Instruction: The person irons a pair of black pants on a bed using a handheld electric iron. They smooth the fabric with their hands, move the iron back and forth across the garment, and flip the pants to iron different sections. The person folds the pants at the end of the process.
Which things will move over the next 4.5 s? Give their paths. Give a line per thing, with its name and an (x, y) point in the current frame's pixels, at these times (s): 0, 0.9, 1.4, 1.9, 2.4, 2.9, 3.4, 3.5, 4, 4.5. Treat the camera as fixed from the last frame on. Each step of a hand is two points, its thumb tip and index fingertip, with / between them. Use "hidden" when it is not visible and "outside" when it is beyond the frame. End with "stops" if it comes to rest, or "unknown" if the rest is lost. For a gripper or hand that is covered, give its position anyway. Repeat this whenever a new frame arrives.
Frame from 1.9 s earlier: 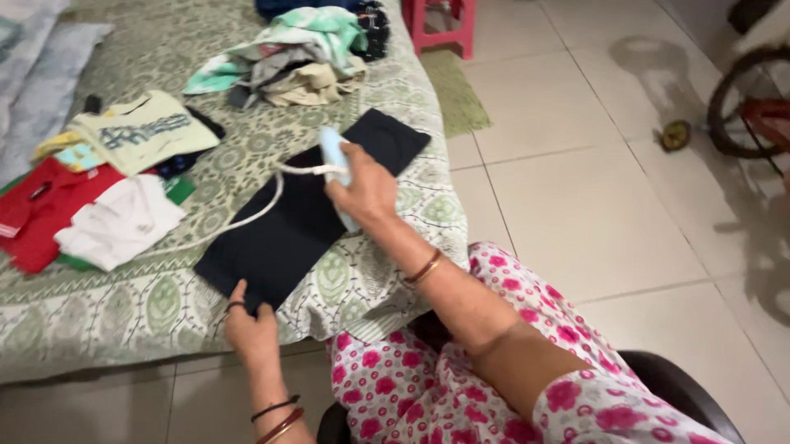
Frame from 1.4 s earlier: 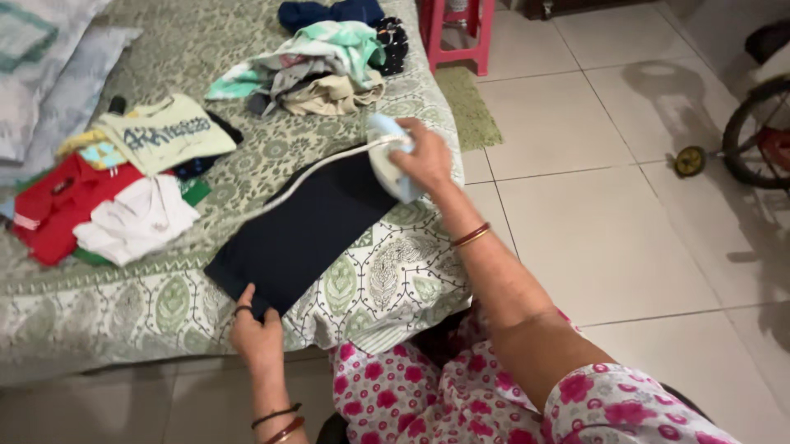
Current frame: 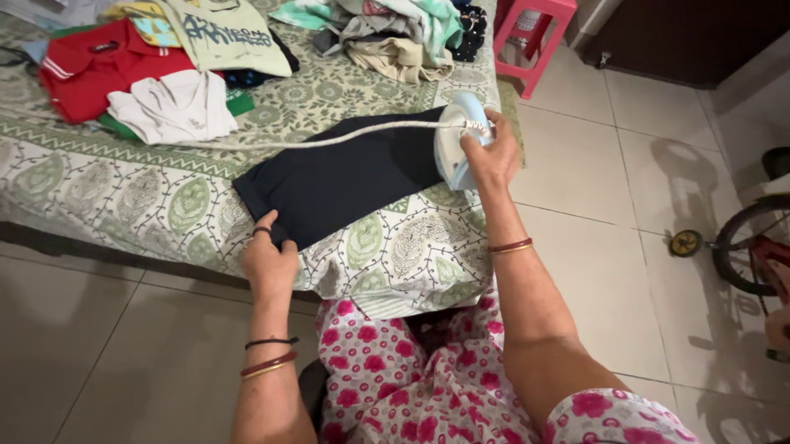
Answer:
blue and white electric iron: (460, 142) (317, 186) (288, 203) (337, 201) (337, 200) (302, 188) (301, 179) (302, 182) (313, 199) (318, 201)
left hand: (286, 242)/(273, 213) (276, 231)/(248, 211) (263, 228)/(260, 211) (230, 198)/(227, 177) (130, 165)/(142, 162) (201, 249)/(206, 241) (282, 224)/(275, 219) (279, 221)/(279, 221) (283, 222)/(280, 221) (283, 221)/(276, 216)
right hand: (465, 139)/(487, 113) (323, 187)/(328, 148) (300, 211)/(299, 169) (350, 205)/(351, 162) (348, 205)/(349, 163) (310, 198)/(317, 153) (305, 188)/(311, 145) (307, 192)/(312, 147) (318, 209)/(326, 163) (320, 213)/(331, 166)

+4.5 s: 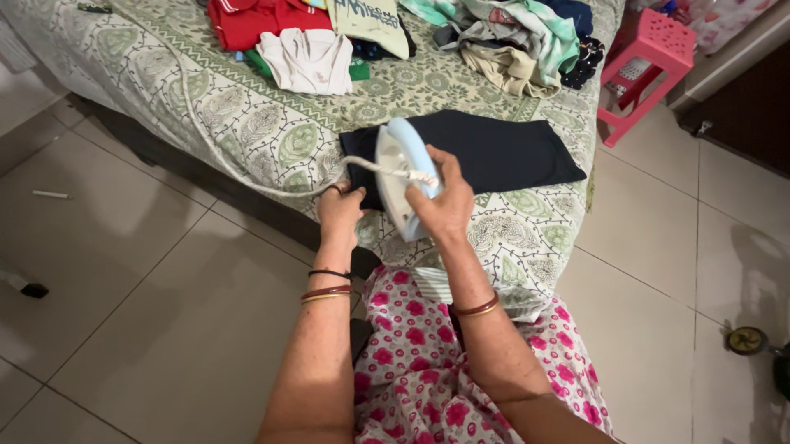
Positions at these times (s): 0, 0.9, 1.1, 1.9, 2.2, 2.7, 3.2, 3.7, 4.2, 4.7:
blue and white electric iron: (406, 178) (419, 153) (425, 122) (385, 93) (391, 98) stops
black pants: (467, 153) (490, 155) (494, 160) (471, 161) (469, 160) (471, 160) (454, 170) (464, 186) (459, 202) (460, 208)
left hand: (362, 188)/(356, 182) (371, 196)/(366, 179) (385, 206)/(383, 196) (388, 222)/(385, 206) (385, 222)/(384, 208) (382, 192)/(382, 188) (373, 191)/(370, 185) (373, 184)/(376, 168) (372, 203)/(379, 200) (368, 186)/(381, 190)
right hand: (411, 187)/(434, 147) (429, 156)/(450, 121) (429, 116)/(455, 82) (348, 112)/(347, 95) (348, 109)/(351, 105) (408, 113)/(403, 92) (531, 158)/(556, 157) (603, 148)/(604, 146) (585, 188)/(579, 191) (585, 179)/(579, 179)

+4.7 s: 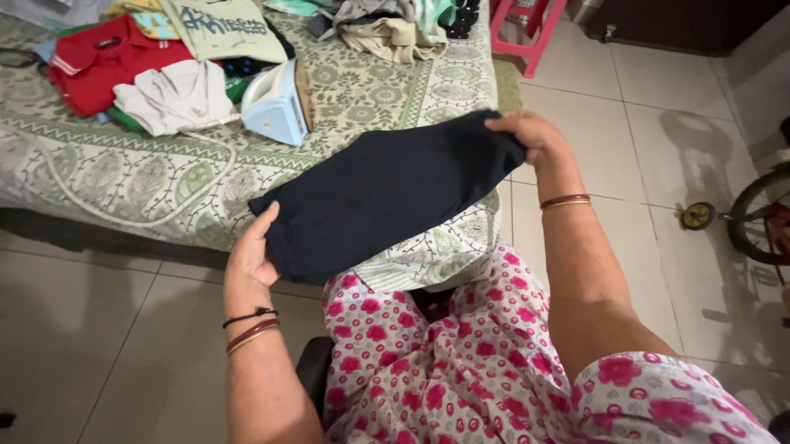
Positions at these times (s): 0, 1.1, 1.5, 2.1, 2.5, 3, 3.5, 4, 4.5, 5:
black pants: (388, 191) (343, 205) (336, 207) (339, 212) (334, 213) (341, 211) (331, 216) (335, 204) (396, 137) (405, 148)
left hand: (277, 207)/(295, 205) (254, 195)/(272, 203) (263, 201)/(278, 200) (268, 202)/(267, 195) (263, 201)/(269, 194) (263, 193)/(278, 201) (276, 202)/(267, 194) (277, 213)/(271, 222) (327, 158)/(325, 165) (363, 170)/(344, 163)
right hand: (489, 123)/(486, 124) (273, 223)/(277, 192) (276, 196)/(266, 182) (278, 187)/(273, 184) (281, 195)/(273, 183) (279, 188)/(276, 181) (314, 187)/(305, 167) (376, 165)/(388, 160) (433, 108)/(441, 104) (457, 117)/(445, 131)

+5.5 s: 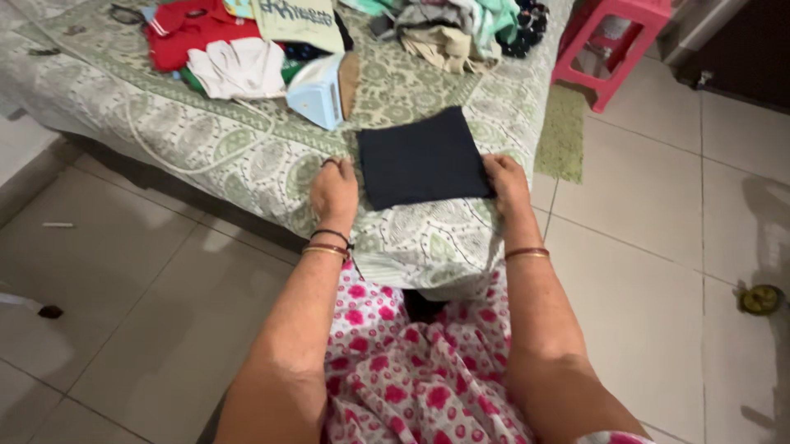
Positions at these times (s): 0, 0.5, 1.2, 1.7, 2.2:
blue and white electric iron: (322, 90) (315, 107) (354, 82) (403, 169) (397, 160)
left hand: (347, 163)/(342, 166) (324, 185)/(303, 165) (322, 182)/(301, 160) (334, 184)/(310, 162) (334, 187)/(308, 161)
right hand: (486, 158)/(484, 157) (313, 94)/(311, 78) (345, 60)/(346, 37) (391, 135)/(395, 117) (392, 131)/(394, 116)

